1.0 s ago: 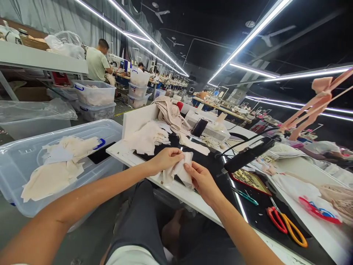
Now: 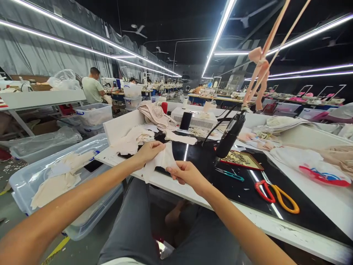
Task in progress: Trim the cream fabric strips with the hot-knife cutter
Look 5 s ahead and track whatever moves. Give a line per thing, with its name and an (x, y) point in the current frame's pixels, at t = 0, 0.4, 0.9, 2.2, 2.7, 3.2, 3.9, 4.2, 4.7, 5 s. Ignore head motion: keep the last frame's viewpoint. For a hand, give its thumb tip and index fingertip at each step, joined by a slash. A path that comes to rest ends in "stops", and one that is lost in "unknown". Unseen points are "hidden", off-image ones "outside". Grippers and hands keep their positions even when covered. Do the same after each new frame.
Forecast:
cream fabric strip: (163, 160) (172, 163) (174, 170) (188, 176) (188, 176) (188, 176) (188, 178) (187, 178) (187, 176) (187, 175)
black hot-knife cutter: (230, 137) (230, 137) (230, 137) (214, 127) (205, 126) (206, 126) (206, 127) (206, 127) (204, 126) (207, 123)
left hand: (170, 146)/(163, 152) (180, 149)/(173, 155) (182, 156)/(177, 162) (189, 169)/(189, 171) (190, 168)/(191, 169) (192, 170)/(191, 166) (191, 171)/(191, 169) (192, 170)/(190, 169) (191, 169)/(190, 168) (188, 167)/(189, 166)
right hand: (166, 167)/(174, 175) (177, 172)/(183, 183) (179, 180)/(185, 189) (206, 130)/(213, 126) (200, 129)/(203, 127) (201, 129)/(205, 126) (200, 130)/(204, 128) (199, 130)/(203, 128) (198, 130)/(201, 127) (198, 130)/(204, 126)

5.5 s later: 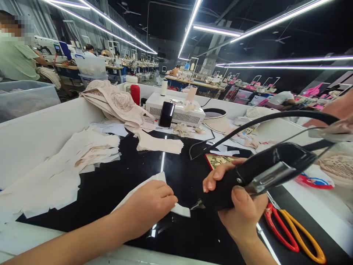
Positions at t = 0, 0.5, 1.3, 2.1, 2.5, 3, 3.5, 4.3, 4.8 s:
cream fabric strip: (148, 183) (143, 191) (141, 190) (141, 191) (141, 191) (140, 192) (139, 192) (144, 184) (143, 186)
black hot-knife cutter: (256, 175) (254, 179) (250, 174) (253, 174) (257, 173) (257, 176) (261, 183) (261, 183) (250, 174)
left hand: (171, 200)/(174, 206) (182, 212)/(183, 216) (182, 206)/(180, 215) (185, 209)/(181, 216) (184, 208)/(178, 216) (183, 208)/(180, 216) (184, 209)/(181, 215) (171, 203)/(172, 209) (171, 204)/(166, 212)
right hand: (232, 183)/(233, 165) (231, 186)/(233, 168) (225, 179)/(228, 170) (228, 181)/(230, 171) (230, 180)/(233, 167) (231, 180)/(234, 168) (234, 190)/(235, 171) (234, 192)/(235, 173) (227, 179)/(228, 163)

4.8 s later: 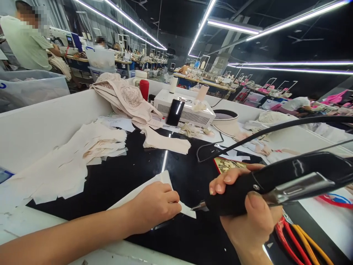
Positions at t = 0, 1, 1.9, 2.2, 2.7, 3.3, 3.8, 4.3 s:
cream fabric strip: (148, 183) (147, 185) (145, 186) (146, 186) (153, 179) (167, 222) (160, 219) (159, 219)
black hot-knife cutter: (276, 185) (264, 184) (261, 187) (275, 195) (270, 190) (261, 177) (245, 166) (234, 163)
left hand: (176, 205)/(170, 213) (175, 206)/(170, 213) (176, 204)/(171, 212) (173, 204)/(169, 213) (179, 204)/(177, 205) (162, 208)/(162, 213) (176, 216)/(179, 195) (176, 221)/(173, 199)
right hand: (248, 188)/(247, 170) (236, 186)/(242, 170) (229, 190)/(236, 172) (243, 196)/(250, 178) (237, 189)/(245, 174) (235, 175)/(243, 164) (227, 166)/(229, 161) (214, 165)/(218, 159)

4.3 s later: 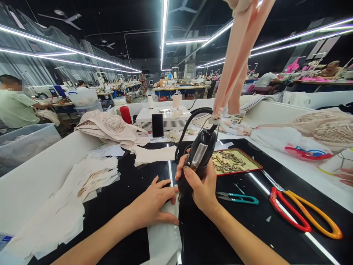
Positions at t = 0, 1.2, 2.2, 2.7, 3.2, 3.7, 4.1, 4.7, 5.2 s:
cream fabric strip: (164, 234) (163, 236) (161, 238) (161, 240) (161, 242) (164, 243) (153, 236) stops
black hot-knife cutter: (197, 158) (200, 158) (198, 159) (200, 165) (198, 170) (205, 168) (204, 171) (217, 180) (201, 166)
left hand: (181, 230)/(173, 208) (175, 224)/(168, 211) (177, 226)/(166, 212) (176, 227)/(167, 212) (175, 228)/(171, 211) (155, 227)/(162, 229) (149, 216)/(166, 220) (161, 203)/(169, 205) (160, 206)/(169, 207)
right hand: (183, 165)/(188, 158) (183, 163)/(190, 155) (183, 166)/(188, 159) (182, 173)/(187, 161) (180, 180)/(186, 172) (187, 177)/(191, 162) (188, 179)/(191, 164) (200, 192)/(199, 173) (186, 174)/(191, 158)

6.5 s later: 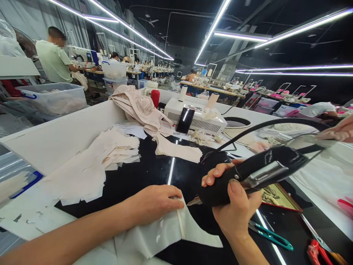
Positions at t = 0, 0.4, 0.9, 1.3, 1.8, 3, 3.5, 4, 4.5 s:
cream fabric strip: (165, 229) (165, 229) (169, 232) (168, 232) (170, 234) (170, 199) stops
black hot-knife cutter: (251, 175) (257, 179) (307, 199) (299, 198) (343, 215) outside (324, 218) (302, 204) (286, 196)
left hand: (171, 202)/(181, 209) (171, 201)/(180, 210) (174, 213)/(183, 218) (174, 214)/(186, 219) (174, 213)/(188, 221) (187, 242)/(193, 240) (184, 241)/(193, 239) (185, 243)/(194, 237) (187, 243)/(195, 238)
right hand: (228, 175)/(235, 164) (226, 175)/(234, 166) (248, 190)/(251, 176) (234, 184)/(239, 172) (267, 201)/(268, 183) (287, 231)/(286, 206) (255, 207)/(262, 192) (244, 197)/(250, 182) (236, 191)/(242, 177)

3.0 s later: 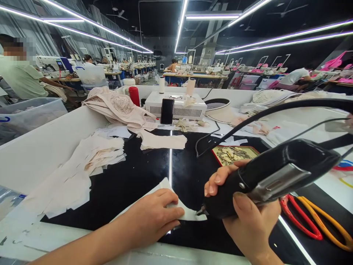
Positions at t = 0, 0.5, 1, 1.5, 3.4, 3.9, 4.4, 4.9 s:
cream fabric strip: (158, 188) (158, 189) (157, 188) (157, 188) (170, 216) (176, 240) outside outside
black hot-knife cutter: (270, 177) (240, 168) (223, 161) (213, 158) hidden hidden hidden hidden
left hand: (176, 222)/(181, 219) (174, 222)/(181, 218) (175, 224)/(183, 216) (177, 223)/(183, 217) (161, 211)/(158, 217) (172, 236)/(177, 228) (175, 252)/(181, 217) (135, 235)/(148, 200)
right hand: (233, 188)/(236, 167) (211, 175)/(219, 161) (202, 169)/(210, 155) (197, 165)/(205, 153) unknown

